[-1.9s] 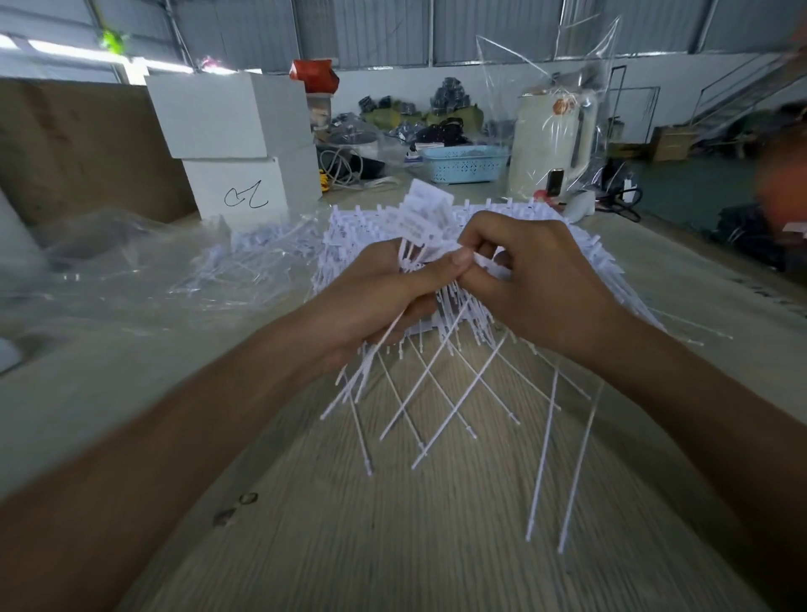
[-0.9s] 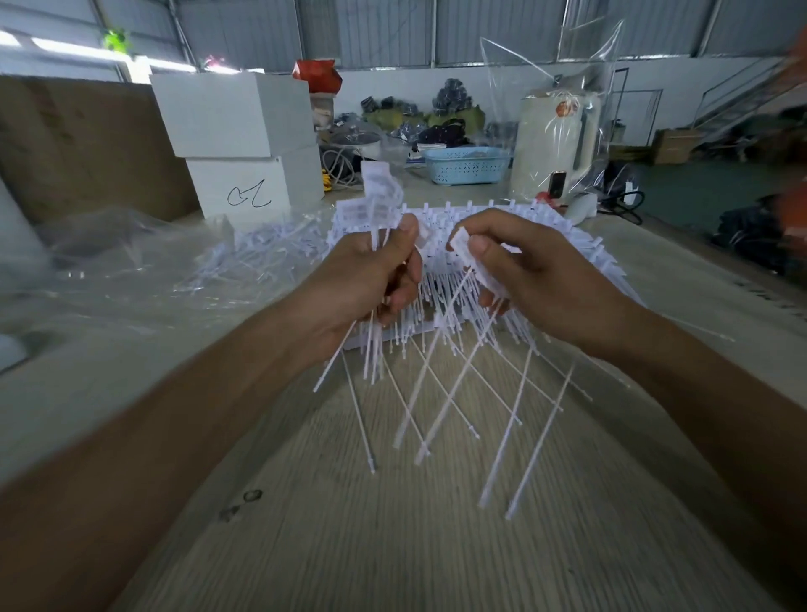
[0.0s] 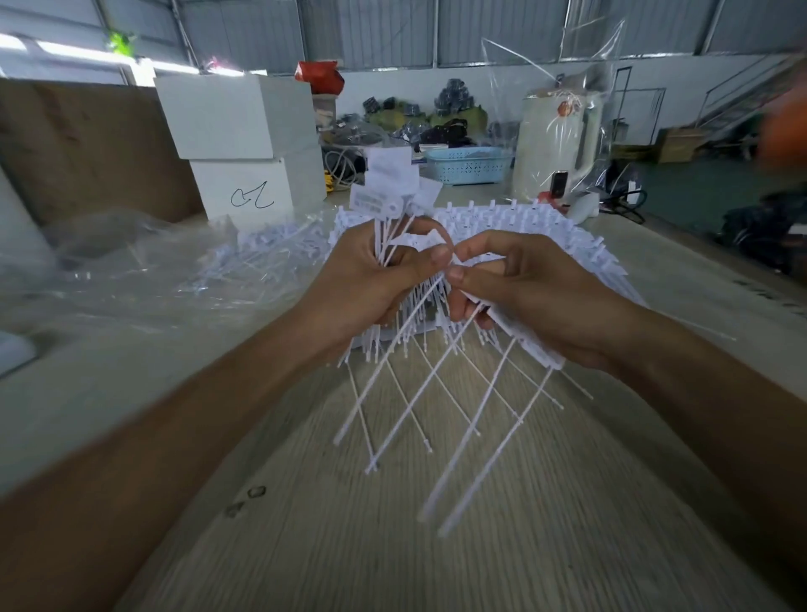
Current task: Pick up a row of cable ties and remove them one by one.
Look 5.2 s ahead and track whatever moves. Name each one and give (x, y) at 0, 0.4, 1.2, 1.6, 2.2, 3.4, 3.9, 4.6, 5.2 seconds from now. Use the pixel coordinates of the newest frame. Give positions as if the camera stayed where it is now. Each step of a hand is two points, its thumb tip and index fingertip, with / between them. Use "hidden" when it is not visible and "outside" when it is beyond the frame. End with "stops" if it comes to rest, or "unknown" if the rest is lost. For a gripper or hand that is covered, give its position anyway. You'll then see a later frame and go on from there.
bunch of white cable ties: (391, 215) (405, 220) (400, 213) (421, 229) (395, 210) (408, 219) (401, 208) (405, 213) (391, 211)
short row of white cable ties: (494, 313) (499, 324) (492, 312) (502, 310) (496, 302) (484, 268) (481, 263) (476, 257) (456, 269)
left hand: (445, 247)/(448, 243) (442, 242)/(439, 266) (437, 234)/(421, 260) (462, 242)/(459, 279) (439, 217)/(428, 258) (455, 238)/(454, 260) (446, 242)/(425, 275) (452, 239)/(455, 263) (428, 237)/(406, 263)
right hand: (448, 269)/(447, 270) (441, 284)/(463, 304) (445, 277)/(452, 279) (452, 263)/(458, 274) (465, 289)/(447, 233) (459, 258)/(460, 274) (466, 249)/(457, 245) (446, 263)/(456, 233) (450, 269)/(463, 285)

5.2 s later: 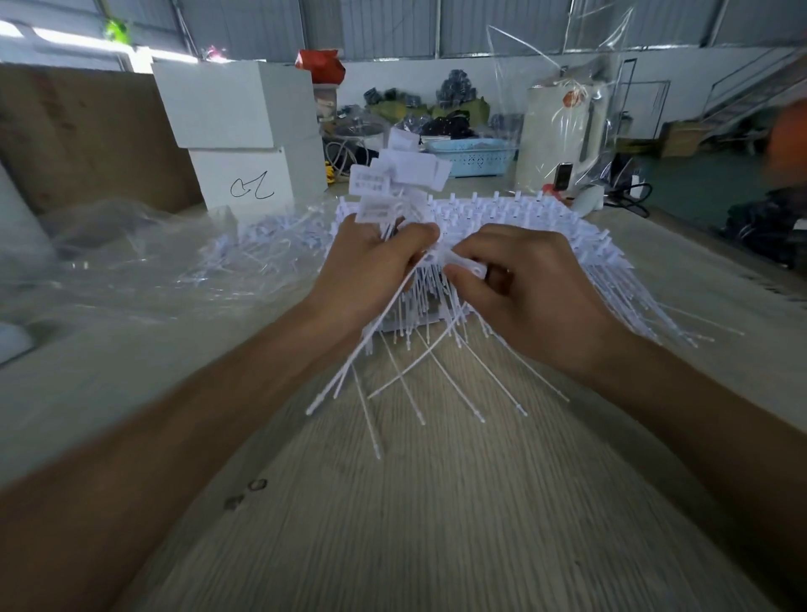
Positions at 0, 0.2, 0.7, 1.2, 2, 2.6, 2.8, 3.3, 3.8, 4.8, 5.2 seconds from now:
bunch of white cable ties: (393, 202) (390, 197) (388, 202) (425, 207) (305, 132) (48, 149) (81, 169) (224, 222) (192, 182) hidden hidden
short row of white cable ties: (459, 262) (463, 251) (531, 173) (473, 229) hidden hidden hidden hidden hidden hidden hidden
clear plastic bag of ties: (194, 255) (194, 255) (194, 255) (194, 255) (194, 255) (186, 251) (170, 255) (177, 211) (201, 212) (199, 231) (199, 231)
left hand: (431, 229)/(408, 255) (432, 225)/(410, 256) (420, 205)/(423, 269) (464, 230)/(455, 279) (328, 167)/(314, 188) (70, 152)/(97, 188) (93, 176)/(116, 199) (190, 243)/(200, 253) (178, 197)/(170, 215) (303, 150)/(304, 169) (390, 231)/(391, 235)
right hand: (453, 262)/(466, 279) (454, 247)/(464, 264) (522, 187)/(503, 203) (455, 239)/(474, 233) (384, 245)/(371, 239) (266, 264)/(257, 250) (243, 199)/(259, 226) (243, 148)/(255, 179) (320, 184)/(280, 171) (441, 250)/(445, 221) (471, 243)/(463, 240)

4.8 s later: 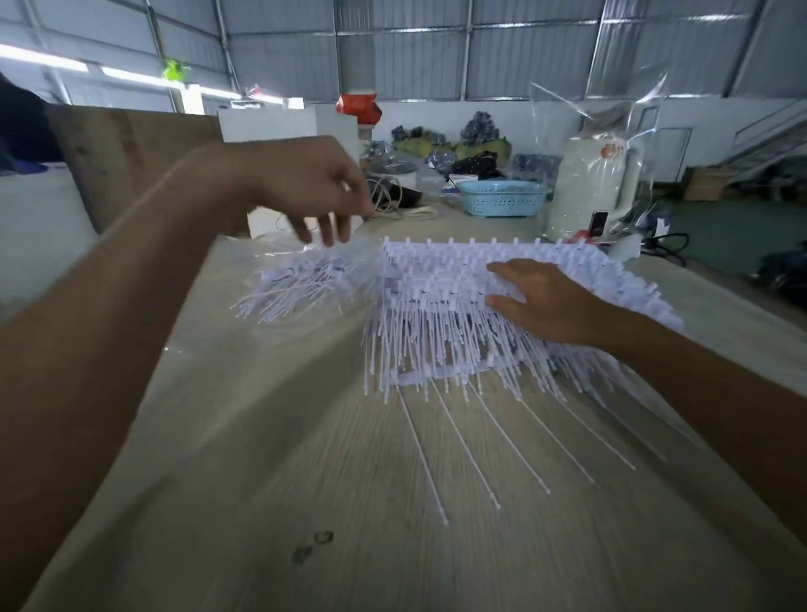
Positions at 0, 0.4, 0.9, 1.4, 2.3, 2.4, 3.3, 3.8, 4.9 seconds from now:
long row of white cable ties: hidden (485, 286) (489, 259) (501, 219) (577, 113) (549, 141) (487, 316) (477, 335) (440, 337)
left hand: (366, 204)/(366, 221) (432, 276)/(432, 279) (439, 262)/(451, 253) (435, 218)/(439, 220) (499, 156)/(500, 198) (485, 181)/(480, 227) (493, 276)/(488, 284) (529, 306)/(541, 322) (536, 304)/(530, 294)
right hand: (486, 299)/(489, 270) (515, 294)/(505, 288) (520, 262)/(518, 256) (522, 219)/(525, 222) (557, 111)/(552, 118) (541, 137)/(526, 137) (590, 308)/(579, 310) (591, 317)/(591, 337) (561, 306)/(556, 311)

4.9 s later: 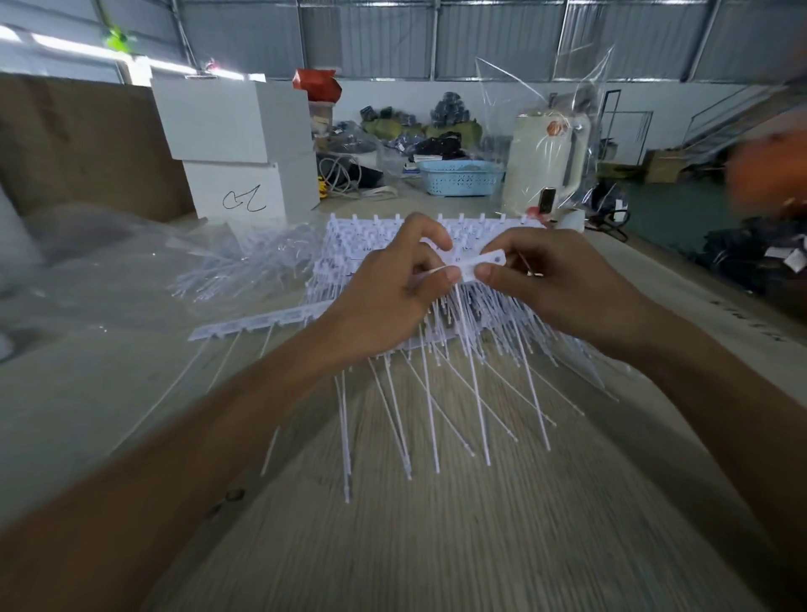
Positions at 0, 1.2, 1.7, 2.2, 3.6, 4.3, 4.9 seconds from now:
long row of white cable ties: (366, 300) (348, 298) (357, 314) (397, 288) (370, 303) (388, 286) (373, 296)
bunch of white cable ties: hidden (575, 212) (533, 315) (525, 281) (513, 301) (510, 298) (634, 159)
left hand: (456, 265)/(451, 256) (446, 256)/(427, 294) (447, 277)/(433, 277) (426, 265)/(412, 301) (425, 285)/(436, 280) (420, 263)/(414, 292) (416, 275)/(403, 304)
right hand: (477, 266)/(476, 272) (579, 193)/(567, 198) (478, 249)/(458, 279) (462, 275)/(475, 278) (482, 269)/(448, 229) (458, 274)/(483, 294) (604, 150)/(592, 169)

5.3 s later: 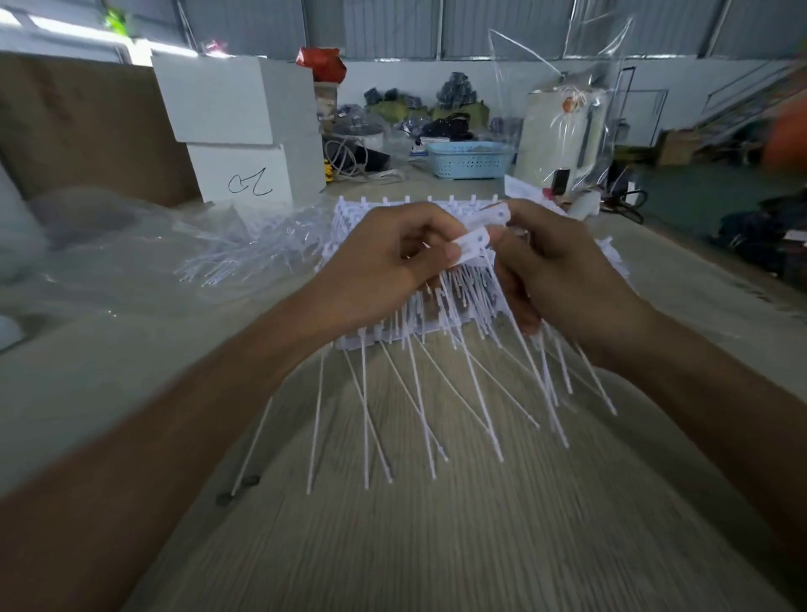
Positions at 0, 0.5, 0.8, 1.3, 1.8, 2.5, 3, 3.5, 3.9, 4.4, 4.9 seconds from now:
long row of white cable ties: (403, 275) (409, 264) (422, 257) (416, 269) (388, 267) (420, 273) (425, 268) (419, 290) (424, 300) (433, 294) (436, 274)
bunch of white cable ties: (520, 240) (524, 274) (515, 256) (503, 224) (655, 145) (504, 260) (493, 234) (658, 142) (502, 280) (496, 262) (490, 248)
left hand: (452, 251)/(460, 245) (457, 244)/(446, 251) (439, 230)/(425, 270) (433, 255)/(426, 280) (432, 238)/(416, 275) (459, 248)/(438, 262) (436, 255)/(425, 272) (455, 280)/(428, 303) (456, 286)/(464, 274) (463, 287)/(441, 284) (439, 249)/(439, 287)
right hand: (489, 225)/(485, 252) (475, 229)/(497, 269) (471, 242)/(495, 269) (455, 272)/(485, 265) (622, 147)/(614, 168) (473, 230)/(483, 272) (457, 254)/(482, 269) (633, 132)/(623, 166) (477, 251)/(487, 290) (465, 267)/(475, 280) (456, 272)/(464, 261)

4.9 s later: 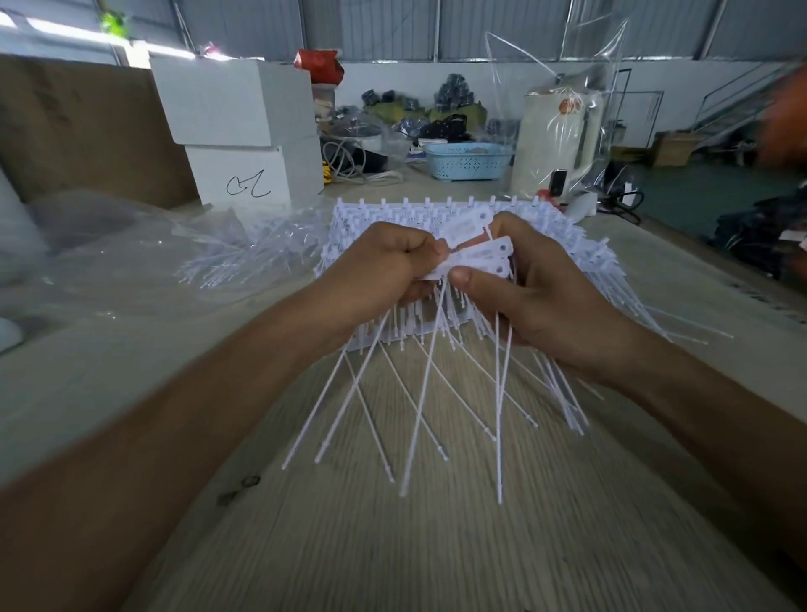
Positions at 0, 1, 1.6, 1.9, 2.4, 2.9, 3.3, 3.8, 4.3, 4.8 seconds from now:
long row of white cable ties: (435, 273) (431, 281) (435, 280) (431, 267) (428, 276) (437, 284) (437, 290) (446, 269) (430, 275) (446, 260)
bunch of white cable ties: (489, 246) (524, 229) (493, 243) (493, 234) (490, 247) (524, 247) (498, 269) (493, 253) (500, 226) (505, 237)
left hand: (438, 248)/(438, 285) (433, 292)/(456, 276) (448, 263)/(444, 278) (443, 253)/(433, 293) (451, 274)/(415, 298) (439, 295)/(460, 291) (443, 282)/(443, 272) (452, 253)/(439, 269) (451, 269)/(416, 283) (465, 286)/(455, 295)
right hand: (456, 270)/(463, 260) (497, 226)/(491, 241) (458, 260)/(460, 250) (453, 267)/(461, 235) (455, 275)/(473, 247) (500, 262)/(495, 248) (459, 271)/(471, 282) (458, 264)/(464, 263) (480, 243)/(483, 215) (475, 225)/(482, 234)

